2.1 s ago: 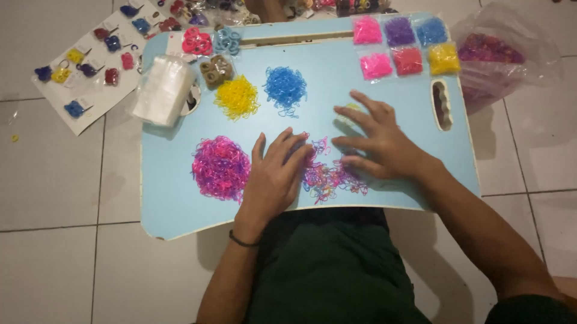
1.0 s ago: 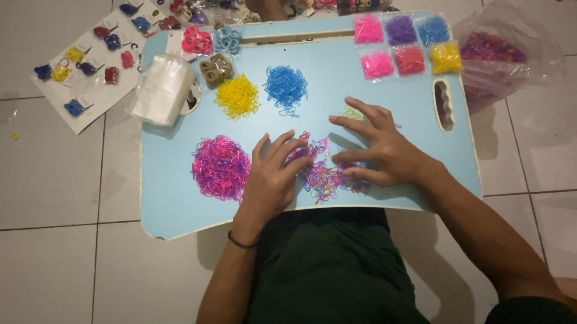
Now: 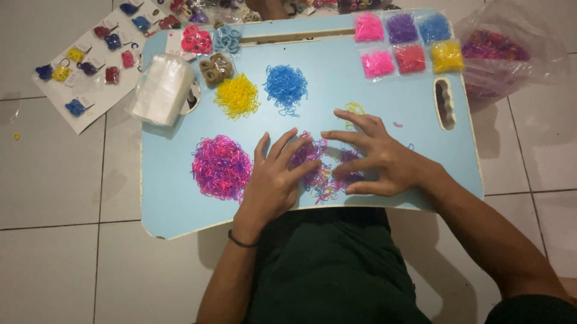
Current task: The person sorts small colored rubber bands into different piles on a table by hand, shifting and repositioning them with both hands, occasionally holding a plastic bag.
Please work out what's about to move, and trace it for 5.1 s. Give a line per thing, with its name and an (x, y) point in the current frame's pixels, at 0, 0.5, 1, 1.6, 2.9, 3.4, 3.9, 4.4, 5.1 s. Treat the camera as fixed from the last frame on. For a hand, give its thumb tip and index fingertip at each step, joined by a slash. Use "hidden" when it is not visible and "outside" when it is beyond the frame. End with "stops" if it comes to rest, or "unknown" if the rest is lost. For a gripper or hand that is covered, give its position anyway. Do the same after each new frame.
left hand: (300, 169)/(324, 163) (303, 170)/(324, 167) (301, 168)/(321, 171) (302, 168)/(324, 171) (291, 166)/(316, 165) (293, 165)/(314, 164) (295, 166)/(314, 160) (298, 166)/(314, 159) (317, 181)/(326, 160)
right hand: (344, 193)/(334, 178) (340, 184)/(327, 168) (341, 181)/(328, 165) (340, 183)/(329, 169) (334, 189)/(319, 167) (336, 196)/(320, 173) (332, 197)/(317, 172) (331, 199)/(313, 170) (338, 171)/(329, 148)

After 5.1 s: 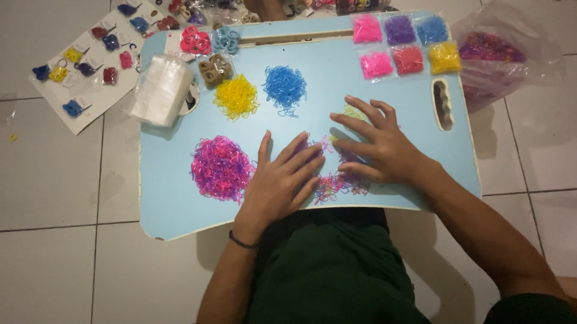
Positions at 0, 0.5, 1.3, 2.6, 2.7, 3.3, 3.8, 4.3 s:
mixed pink, purple and blue rubber bands: (330, 175) (332, 175) (320, 171) (311, 165) (311, 163) (318, 165) (320, 166) (320, 169)
left hand: (318, 179)/(327, 159) (320, 179)/(325, 159) (282, 158)/(298, 163) (297, 165)/(306, 169) (299, 167)/(308, 171) (305, 168)/(315, 168) (305, 170)/(317, 165) (302, 173)/(317, 156)
right hand: (339, 170)/(330, 147) (340, 160)/(336, 134) (338, 173)/(325, 159) (319, 194)/(314, 177) (316, 195)/(311, 178) (325, 183)/(322, 168) (328, 182)/(325, 170) (328, 178)/(327, 166)

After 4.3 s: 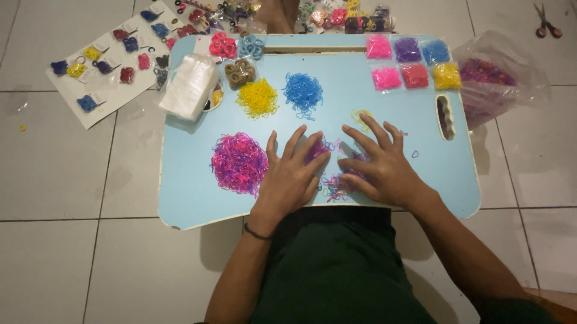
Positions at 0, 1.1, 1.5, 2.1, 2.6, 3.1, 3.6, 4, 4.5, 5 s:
mixed pink, purple and blue rubber bands: (333, 168) (339, 174) (346, 173) (341, 167) (341, 168) (339, 167) (336, 167) stops
left hand: (314, 172)/(330, 157) (321, 177)/(337, 152) (321, 171)/(334, 154) (329, 182)/(342, 176) (327, 171)/(339, 168) (322, 170)/(339, 170) (317, 166)/(328, 165) (321, 166)/(329, 170) (318, 166)/(326, 164) (317, 165)/(323, 165)
right hand: (340, 176)/(339, 166) (362, 163)/(345, 161) (371, 135)/(364, 131) (357, 189)/(350, 174) (348, 194)/(341, 178) (353, 190)/(345, 172) (347, 184)/(340, 171) (339, 183)/(331, 170) (342, 179)/(337, 171) (346, 171)/(345, 166)

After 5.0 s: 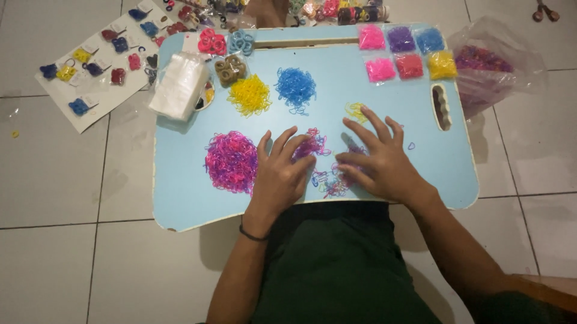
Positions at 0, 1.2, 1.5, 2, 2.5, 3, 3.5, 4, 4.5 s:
left hand: (310, 162)/(317, 161) (319, 173)/(334, 166) (320, 171)/(332, 167) (317, 168)/(325, 165) (317, 167)/(324, 165) (324, 174)/(330, 168) (323, 172)/(330, 168) (318, 169)/(327, 169) (320, 173)/(333, 180)
right hand: (340, 167)/(340, 161) (351, 171)/(336, 165) (360, 160)/(343, 152) (367, 160)/(353, 154) (376, 138)/(354, 132) (361, 181)/(342, 172) (361, 183)/(346, 177) (355, 165)/(339, 156) (357, 183)/(337, 179)

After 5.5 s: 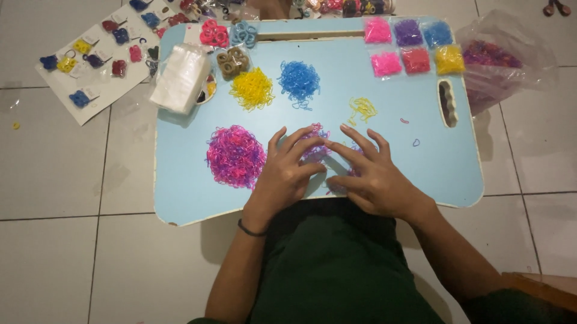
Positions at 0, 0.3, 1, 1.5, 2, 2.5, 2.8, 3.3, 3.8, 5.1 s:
mixed pink, purple and blue rubber bands: (331, 155) (331, 155) (334, 157) (332, 160) (332, 161) (336, 160) (336, 160) (347, 162) (340, 158) (342, 152)
left hand: (317, 165)/(327, 171) (316, 170)/(324, 179) (315, 168)/(333, 167) (308, 161)/(322, 162) (305, 160)/(320, 162) (306, 161)/(320, 162) (307, 161)/(320, 160) (321, 167)/(336, 159) (376, 190)/(387, 160) (386, 183)/(391, 147)
right hand: (344, 186)/(328, 184) (352, 187)/(335, 185) (348, 180)/(336, 173) (360, 152)/(345, 145) (363, 144)/(345, 137) (374, 138)/(351, 126) (384, 156)/(359, 141) (392, 159)/(385, 146) (422, 155)/(406, 146) (427, 150)/(410, 142)

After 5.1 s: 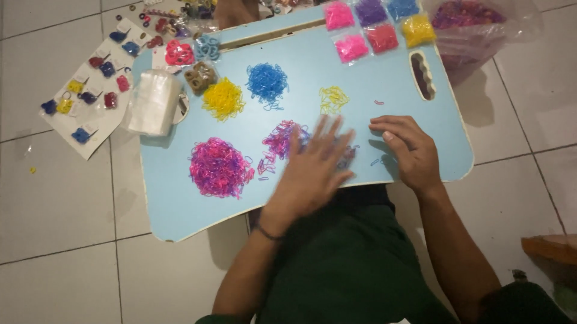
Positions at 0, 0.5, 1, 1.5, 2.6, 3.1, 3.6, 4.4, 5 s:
mixed pink, purple and blue rubber bands: (305, 147) (302, 142) (290, 142) (295, 139) (299, 141) (296, 143) (295, 140) (289, 144) (284, 145)
left hand: (352, 171)/(354, 134) (245, 154)/(264, 131) (270, 156)/(281, 138) (284, 163)/(296, 145) (282, 162)/(290, 147) (285, 153)/(287, 144) (287, 151)/(289, 145) (263, 150)/(267, 137) (253, 176)/(256, 164)
right hand: (388, 132)/(372, 126) (350, 151)/(339, 139) (312, 151)/(307, 142) (306, 168)/(293, 157) (321, 162)/(313, 153) (315, 156)/(308, 150) (306, 165)/(298, 159) (312, 161)/(301, 155) (316, 146)/(310, 142)

